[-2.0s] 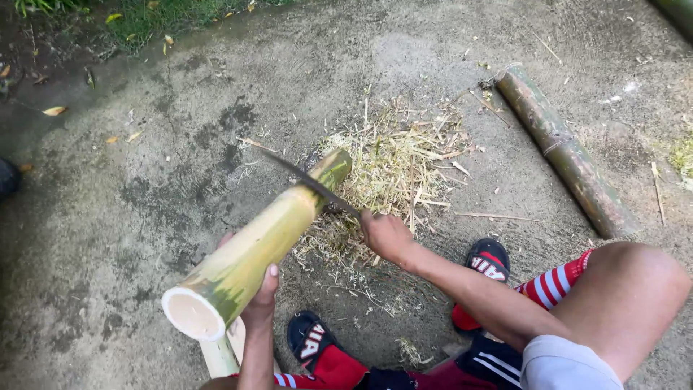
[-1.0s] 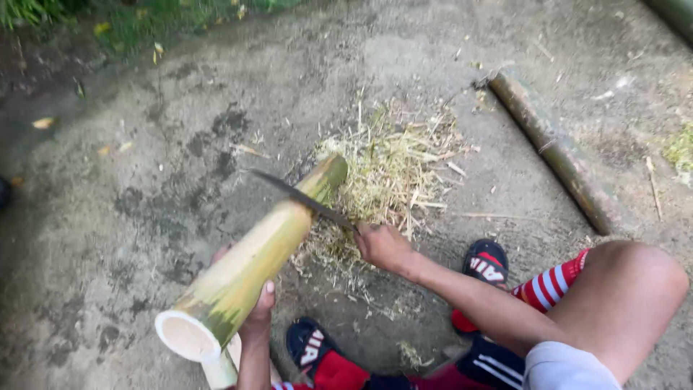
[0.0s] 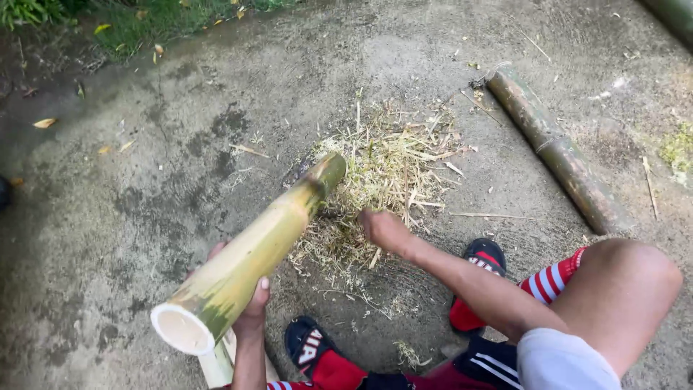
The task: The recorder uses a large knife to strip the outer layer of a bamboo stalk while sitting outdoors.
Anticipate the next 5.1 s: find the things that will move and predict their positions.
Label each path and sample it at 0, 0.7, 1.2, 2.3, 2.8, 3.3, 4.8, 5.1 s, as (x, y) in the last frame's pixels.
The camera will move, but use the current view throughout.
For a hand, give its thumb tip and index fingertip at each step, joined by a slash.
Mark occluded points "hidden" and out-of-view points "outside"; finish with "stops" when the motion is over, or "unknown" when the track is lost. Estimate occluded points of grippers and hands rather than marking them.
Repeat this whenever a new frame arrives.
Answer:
pale shaved bamboo stalk: (254, 249) (254, 245) (235, 254) (248, 255) (251, 256) (247, 260) (258, 263) (255, 264)
large dark-bladed knife: (338, 203) (353, 193) (386, 214) (321, 229) (342, 216) (313, 245) (327, 222) (330, 222)
left hand: (267, 277)/(196, 264) (276, 272)/(212, 251) (234, 277)/(201, 266) (265, 279)/(201, 255) (271, 279)/(211, 257) (266, 285)/(202, 262) (279, 297)/(217, 268) (281, 293)/(227, 261)
right hand: (361, 221)/(362, 225) (363, 203)/(366, 210) (391, 226)/(386, 219) (360, 247)/(366, 249) (367, 238)/(373, 245) (358, 246)/(363, 246) (362, 237)/(370, 236) (360, 237)/(367, 233)

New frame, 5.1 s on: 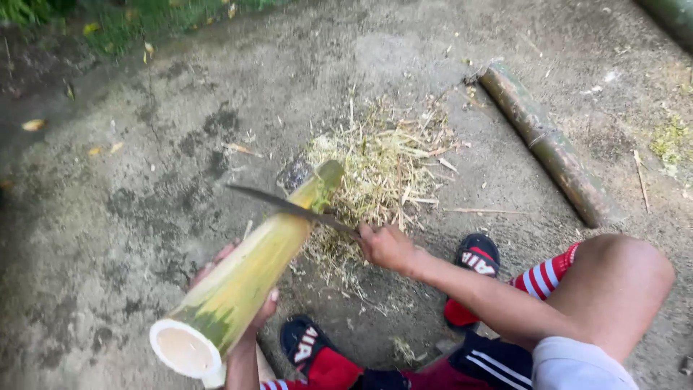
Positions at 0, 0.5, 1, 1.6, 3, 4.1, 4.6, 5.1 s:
large dark-bladed knife: (330, 221) (366, 198) (323, 231) (318, 233) (340, 212) (337, 202) (330, 226) (333, 215)
left hand: (280, 291)/(226, 258) (269, 282)/(207, 260) (265, 270)/(214, 246) (266, 273)/(216, 246) (266, 272)/(220, 245) (263, 272)/(212, 246) (269, 275)/(204, 255) (259, 274)/(215, 244)
right hand: (360, 236)/(367, 233) (383, 213)/(385, 216) (351, 246)/(357, 248) (353, 246)/(357, 247) (364, 232)/(368, 232) (360, 218)/(365, 225) (360, 241)/(363, 242) (353, 231)/(360, 233)

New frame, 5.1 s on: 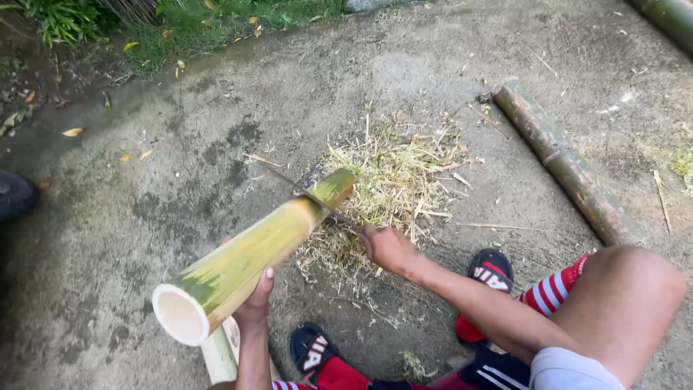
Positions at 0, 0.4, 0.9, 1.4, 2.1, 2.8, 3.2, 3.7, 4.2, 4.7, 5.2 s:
pale shaved bamboo stalk: (258, 249) (262, 249) (256, 236) (263, 226) (245, 242) (243, 243) (241, 247) (246, 248) stops
large dark-bladed knife: (343, 219) (343, 216) (381, 208) (330, 222) (325, 222) (337, 207) (333, 215) (326, 227) (318, 219) (339, 205) (331, 214)
left hand: (270, 270)/(231, 240) (272, 270)/(228, 243) (262, 249)/(222, 236) (273, 244)/(239, 224) (256, 260)/(210, 232) (247, 267)/(199, 240) (248, 269)/(197, 245) (251, 277)/(200, 249) stops
right hand: (362, 236)/(368, 238) (368, 231)/(374, 232) (394, 228)/(395, 233) (355, 240)/(359, 244) (350, 243)/(351, 244) (354, 226)/(357, 228) (360, 220)/(362, 227) (353, 242)/(356, 243) (349, 231)/(353, 236) (355, 220)/(359, 224) (357, 225)/(361, 222)

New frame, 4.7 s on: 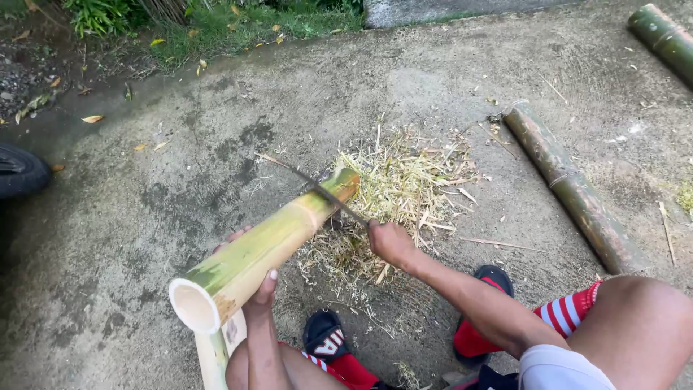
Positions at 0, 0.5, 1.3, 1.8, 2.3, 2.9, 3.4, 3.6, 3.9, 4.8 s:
pale shaved bamboo stalk: (269, 243) (265, 245) (273, 249) (270, 244) (246, 247) (192, 270) (235, 248) (242, 244) (252, 243) (260, 250)
large dark-bladed knife: (352, 213) (343, 223) (355, 220) (366, 211) (392, 220) (401, 249) (389, 263) (394, 270) (399, 258) (344, 236)
left hand: (272, 272)/(222, 244) (271, 273)/(220, 244) (280, 283)/(236, 248) (275, 276)/(228, 242) (246, 270)/(207, 241) (163, 300)/(136, 295) (242, 262)/(190, 241) (237, 258)/(198, 236) (265, 253)/(209, 236) (277, 256)/(229, 237)
right hand: (367, 230)/(370, 234) (368, 235)/(371, 232) (371, 231)/(378, 238) (378, 226)/(378, 232) (398, 229)/(397, 233) (402, 259)/(401, 268) (391, 269)/(383, 264) (397, 276)/(395, 276) (400, 270)/(397, 276) (369, 255)/(374, 259)

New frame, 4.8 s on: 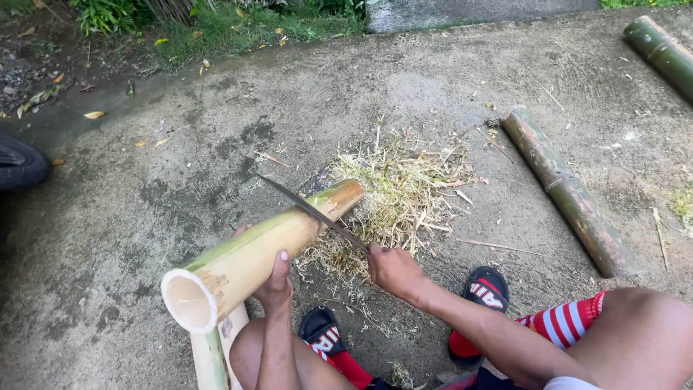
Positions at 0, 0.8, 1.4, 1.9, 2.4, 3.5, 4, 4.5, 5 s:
pale shaved bamboo stalk: (264, 248) (261, 251) (257, 253) (273, 205) (290, 210) (290, 218) (283, 219) (272, 193) (283, 207)
large dark-bladed knife: (346, 235) (343, 231) (352, 228) (378, 218) (340, 220) (342, 216) (360, 214) (371, 213) (343, 223)
left hand: (281, 254)/(234, 234) (280, 259)/(236, 235) (276, 255)/(225, 238) (209, 225)/(102, 226) (246, 257)/(198, 231) (240, 261)/(196, 236) (228, 250)/(185, 227) (214, 190)/(143, 177) (227, 233)/(166, 193)
right hand: (371, 255)/(376, 259) (367, 251)/(373, 255) (372, 242)/(377, 248) (385, 236)/(384, 227) (367, 239)/(369, 230) (374, 230)/(374, 231) (380, 224)/(379, 231) (379, 226)/(381, 229) (361, 237)/(361, 237)

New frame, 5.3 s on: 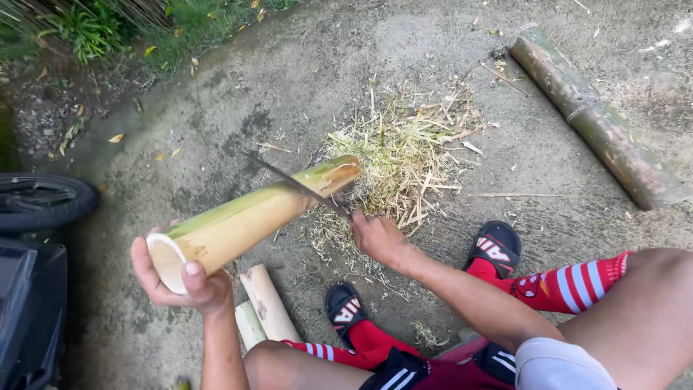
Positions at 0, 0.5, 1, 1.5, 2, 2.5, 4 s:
pale shaved bamboo stalk: (258, 216) (260, 209) (264, 205) (256, 211) (261, 219) (260, 223) (251, 231)
large dark-bladed knife: (330, 204) (342, 202) (366, 202) (371, 213) (323, 228) (334, 217) (332, 222)
left hand: (186, 262)/(136, 234) (182, 247)/(138, 217) (186, 247)/(140, 219) (185, 240)/(134, 227) (188, 252)/(145, 245) (189, 248)/(143, 246) (187, 268)/(140, 258)
right hand: (353, 223)/(359, 220) (363, 221)/(365, 225) (380, 219)/(377, 218) (387, 232)/(384, 233) (347, 240)/(350, 241) (351, 232)/(355, 234) (349, 239)/(354, 239)

